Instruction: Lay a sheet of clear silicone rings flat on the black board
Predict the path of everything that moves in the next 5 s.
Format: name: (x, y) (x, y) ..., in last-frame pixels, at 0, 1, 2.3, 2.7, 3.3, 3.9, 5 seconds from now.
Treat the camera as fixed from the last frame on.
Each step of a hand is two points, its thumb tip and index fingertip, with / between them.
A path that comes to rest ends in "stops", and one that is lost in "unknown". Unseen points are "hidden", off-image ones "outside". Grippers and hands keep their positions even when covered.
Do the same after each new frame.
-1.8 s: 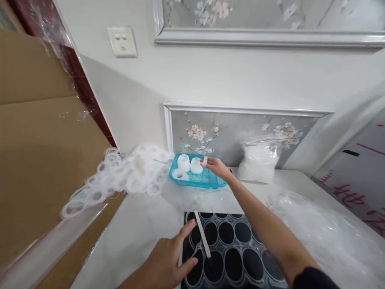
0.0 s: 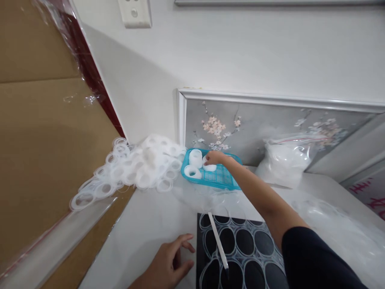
white pen-shaped tool: (218, 242) (218, 242) (218, 242) (218, 242) (218, 242) (233, 254) outside
clear silicone scrap sheet with oval holes: (244, 253) (244, 253) (244, 253) (244, 253) (244, 253) (244, 253) (347, 227)
left hand: (191, 262)/(193, 238) (192, 256)/(193, 244) (194, 262)/(196, 248) (193, 264)/(197, 250) (194, 260)/(196, 247) (208, 233)/(205, 226) outside
right hand: (205, 164)/(208, 163) (206, 154)/(207, 156) (190, 165)/(187, 160) (191, 173)/(188, 166) (194, 167)/(192, 157) (231, 248)/(220, 223) outside

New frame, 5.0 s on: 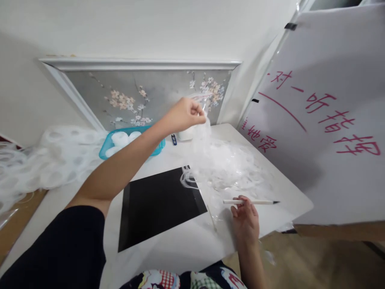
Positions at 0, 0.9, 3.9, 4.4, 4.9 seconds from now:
white pen-shaped tool: (250, 202) (213, 197) (147, 230) (164, 220) (177, 212)
clear silicone scrap sheet with oval holes: (200, 157) (222, 169) stops
sheet of clear silicone rings: (60, 157) (64, 167) (83, 165) (123, 186) (156, 204)
left hand: (203, 120)/(201, 121) (81, 195)/(76, 187) unknown
right hand: (247, 199)/(241, 199) (206, 195)/(209, 190) (116, 233)/(129, 215) unknown

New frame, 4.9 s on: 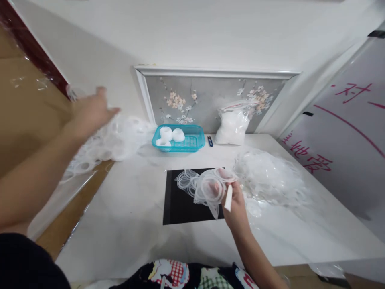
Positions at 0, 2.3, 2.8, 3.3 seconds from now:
white pen-shaped tool: (229, 197) (283, 110) (275, 211) hidden
sheet of clear silicone rings: (205, 186) (194, 138) (199, 192) (194, 195)
left hand: (126, 117)/(115, 106) (146, 104)/(139, 108) unknown
right hand: (215, 184)/(220, 172) (242, 109)/(265, 109) (246, 201)/(259, 202) unknown

